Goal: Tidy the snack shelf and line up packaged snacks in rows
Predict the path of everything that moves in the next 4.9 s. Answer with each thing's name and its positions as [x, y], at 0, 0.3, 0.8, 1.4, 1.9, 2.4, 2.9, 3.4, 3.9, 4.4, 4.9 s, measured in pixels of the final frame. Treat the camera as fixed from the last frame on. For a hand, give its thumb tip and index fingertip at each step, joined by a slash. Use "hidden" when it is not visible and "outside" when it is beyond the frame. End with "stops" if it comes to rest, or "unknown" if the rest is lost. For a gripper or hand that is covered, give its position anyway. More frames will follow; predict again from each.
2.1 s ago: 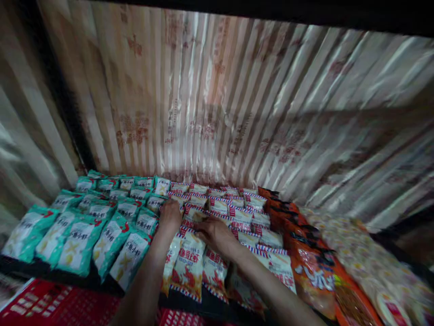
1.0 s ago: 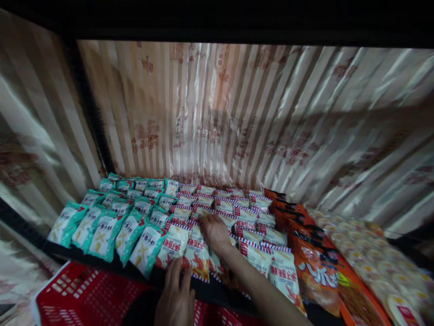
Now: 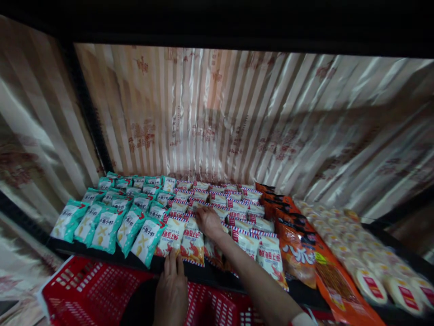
cream and red shrimp snack bag with striped edges: [212, 252] [211, 242] [215, 240] [215, 235] [216, 232] stops
left hand: [176, 275]/[179, 256] [176, 274]/[181, 255] [180, 274]/[185, 259] [203, 269]/[211, 252] [214, 257]/[222, 239] [223, 253]/[222, 233] [223, 251]/[221, 231] stops
right hand: [198, 215]/[197, 215] [213, 232]/[208, 223] [221, 265]/[218, 249] [219, 256]/[215, 241] [222, 253]/[219, 234] [225, 244]/[215, 232] [222, 209]/[219, 210] [218, 207]/[217, 208] [217, 206]/[216, 208] [221, 196]/[218, 196] [219, 194]/[218, 196]

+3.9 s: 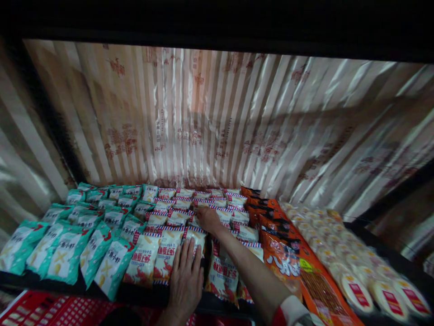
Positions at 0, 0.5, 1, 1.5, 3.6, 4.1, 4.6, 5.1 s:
left hand: [203, 266]/[201, 246] [203, 267]/[202, 247] [203, 265]/[202, 246] [202, 266]/[201, 247] [201, 264]/[201, 247] [198, 267]/[200, 249] outside/[204, 304] [192, 325]/[201, 294]
right hand: [199, 216]/[198, 217] [202, 204]/[200, 204] [201, 201]/[201, 203] [199, 200]/[199, 203] unknown

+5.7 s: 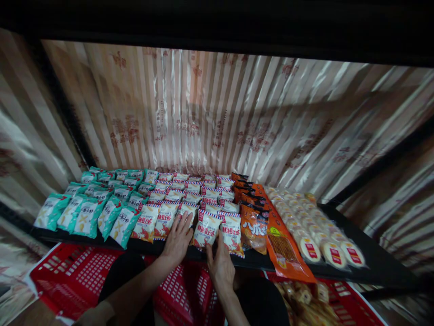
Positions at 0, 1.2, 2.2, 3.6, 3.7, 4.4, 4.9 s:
left hand: [189, 235]/[192, 231] [186, 239]/[196, 231] [199, 245]/[209, 236] [200, 245]/[206, 234] [200, 245]/[207, 234] [200, 245]/[206, 232] [192, 240]/[197, 226]
right hand: [210, 245]/[218, 232] [211, 238]/[216, 225] [213, 203]/[211, 206] [195, 199]/[194, 197] [195, 200]/[194, 199] [192, 195]/[194, 188] [191, 196]/[193, 189]

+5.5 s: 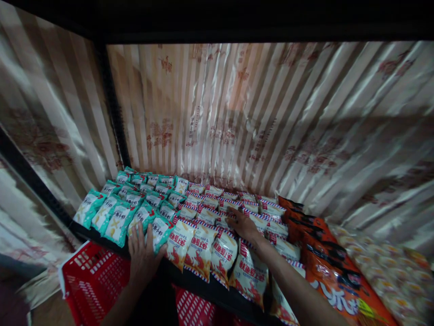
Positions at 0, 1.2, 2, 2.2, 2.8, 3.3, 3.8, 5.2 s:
cream and red shrimp snack bag with striped edges: [250, 273] [250, 273] [250, 273] [250, 273] [250, 273] [249, 270] [245, 269] [241, 269]
cream and red shrimp snack bag with striped edges: hidden hidden hidden hidden [256, 242] [255, 241] [252, 240] [248, 239]
left hand: [164, 244]/[149, 225] [178, 246]/[180, 228] [235, 230]/[232, 220] [233, 229]/[231, 219] [236, 231]/[235, 222] outside/[286, 318] [266, 320]/[269, 312] [259, 311]/[262, 303]
right hand: [229, 219]/[229, 209] [227, 219]/[228, 207] [235, 216]/[229, 206] [235, 217]/[230, 205] [264, 225]/[257, 220] [261, 242]/[258, 244] [252, 239]/[246, 238] [241, 230]/[238, 232]

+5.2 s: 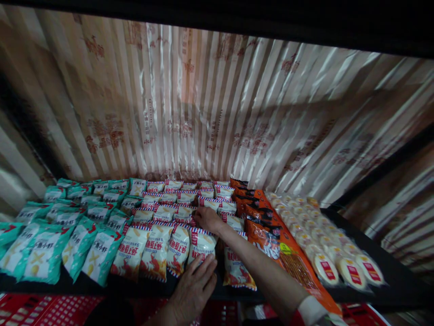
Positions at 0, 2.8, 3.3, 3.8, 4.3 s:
left hand: [213, 285]/[215, 277] [213, 276]/[215, 274] [213, 274]/[215, 273] [214, 270]/[215, 269] [215, 270]/[217, 264]
right hand: [196, 217]/[195, 219] [197, 198]/[207, 190] [207, 194]/[208, 194] [203, 189]/[200, 188] [202, 189]/[202, 191]

